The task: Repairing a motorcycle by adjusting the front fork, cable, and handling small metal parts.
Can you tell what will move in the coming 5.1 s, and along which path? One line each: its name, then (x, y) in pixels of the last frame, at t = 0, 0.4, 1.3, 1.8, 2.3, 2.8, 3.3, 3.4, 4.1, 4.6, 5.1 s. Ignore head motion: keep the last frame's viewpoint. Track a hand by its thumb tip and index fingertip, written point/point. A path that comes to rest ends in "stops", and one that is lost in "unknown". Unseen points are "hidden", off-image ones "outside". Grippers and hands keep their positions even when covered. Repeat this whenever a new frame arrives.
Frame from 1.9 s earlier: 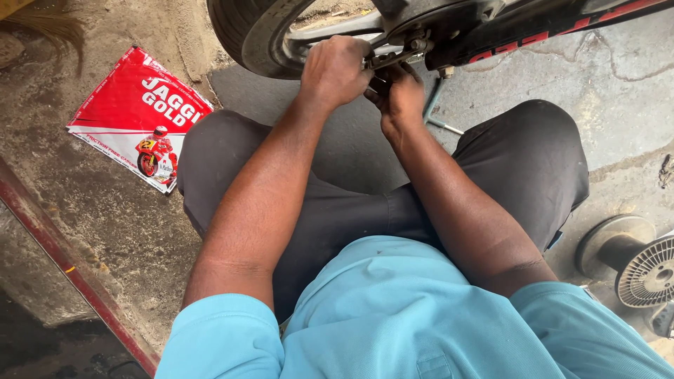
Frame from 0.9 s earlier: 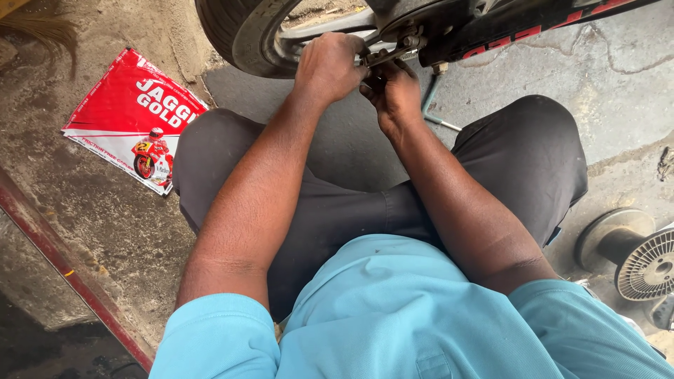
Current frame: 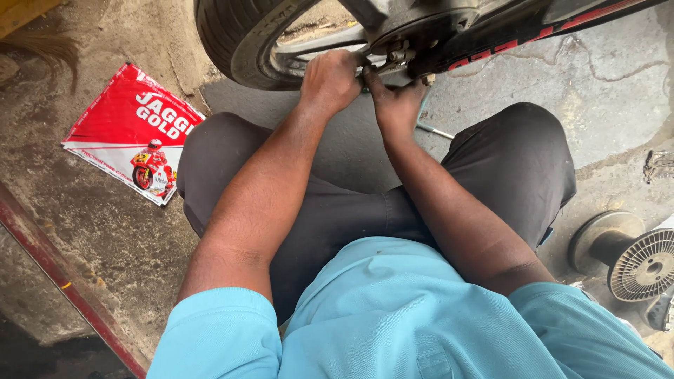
left hand: (355, 70)/(360, 62) (352, 74)/(357, 62) (357, 70)/(359, 67) (366, 69)/(362, 78) (362, 62)/(360, 92) (364, 73)/(362, 85) (360, 75)/(366, 74) (362, 81)/(368, 76) (366, 83)/(364, 87) (363, 69)/(363, 88) (370, 81)/(372, 86)
right hand: (369, 73)/(406, 63) (368, 74)/(427, 51) (373, 74)/(434, 55) (372, 74)/(436, 57) (373, 74)/(437, 58) (373, 76)/(438, 60) (372, 75)/(442, 60) (373, 76)/(443, 60) (383, 77)/(438, 61) stops

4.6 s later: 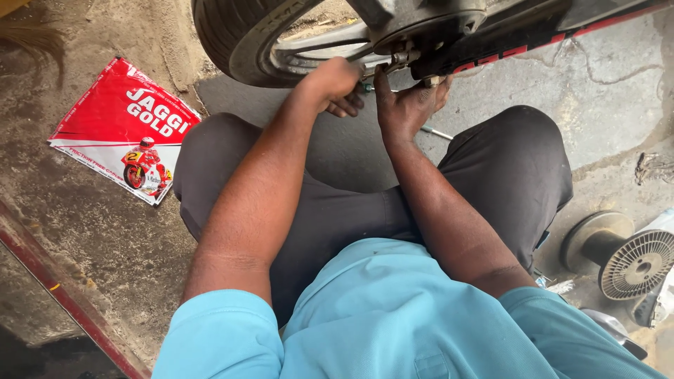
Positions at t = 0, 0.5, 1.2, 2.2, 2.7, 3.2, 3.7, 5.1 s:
metal brake lever arm: (390, 65) (390, 67) (391, 65) (395, 66) (397, 65) (398, 66) stops
small metal cable adjuster nut: (364, 73) (365, 75) (366, 73) (369, 75) (372, 73) (373, 74) (376, 70) (382, 71)
left hand: (359, 65)/(359, 84) (366, 76)/(368, 82) (367, 75)/(371, 78) (368, 67)/(372, 71) (369, 69)/(374, 80) (369, 61)/(369, 71) (375, 69)/(375, 79) (382, 70)/(384, 77)

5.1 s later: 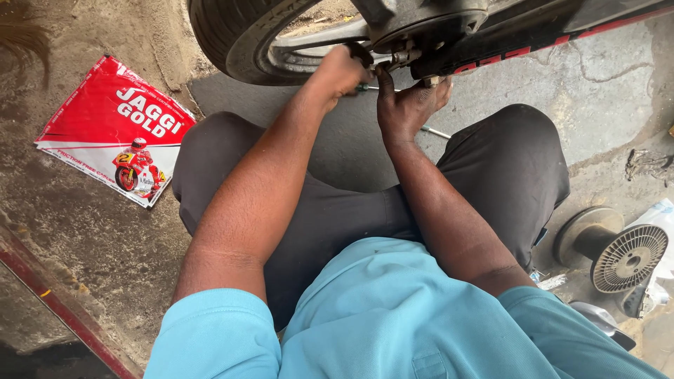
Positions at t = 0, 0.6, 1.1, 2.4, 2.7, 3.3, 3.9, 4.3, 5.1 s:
left hand: (370, 69)/(371, 76) (367, 66)/(371, 80) (373, 71)/(378, 78) (372, 72)/(377, 85) (370, 74)/(378, 84) (377, 78)/(384, 80) (374, 73)/(381, 88) (371, 73)/(373, 90) (364, 65)/(367, 77)
right hand: (379, 73)/(435, 57) (380, 73)/(433, 57) (380, 76)/(432, 60) (383, 80)/(434, 63) (383, 80)/(433, 63) (383, 81)/(430, 65) (387, 80)/(429, 66) (435, 68)/(480, 51) (473, 12)/(461, 14)

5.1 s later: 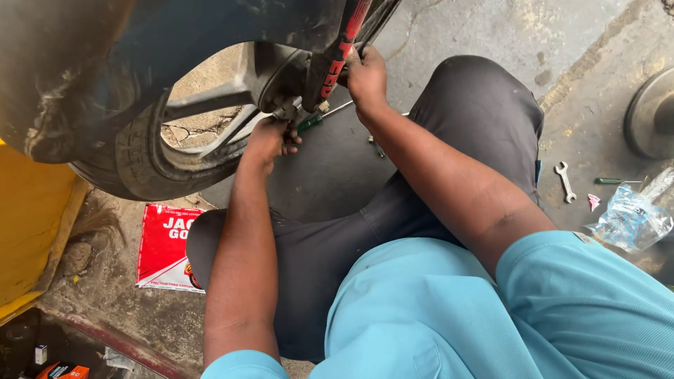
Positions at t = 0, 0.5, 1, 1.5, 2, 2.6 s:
left hand: (287, 118)/(295, 126) (294, 127)/(297, 135) (208, 114)/(216, 121) outside unknown
right hand: (351, 49)/(345, 53) (366, 66)/(362, 80) (332, 78)/(341, 69) (610, 151)/(619, 152) (527, 138)/(513, 160) (227, 45)/(232, 94)

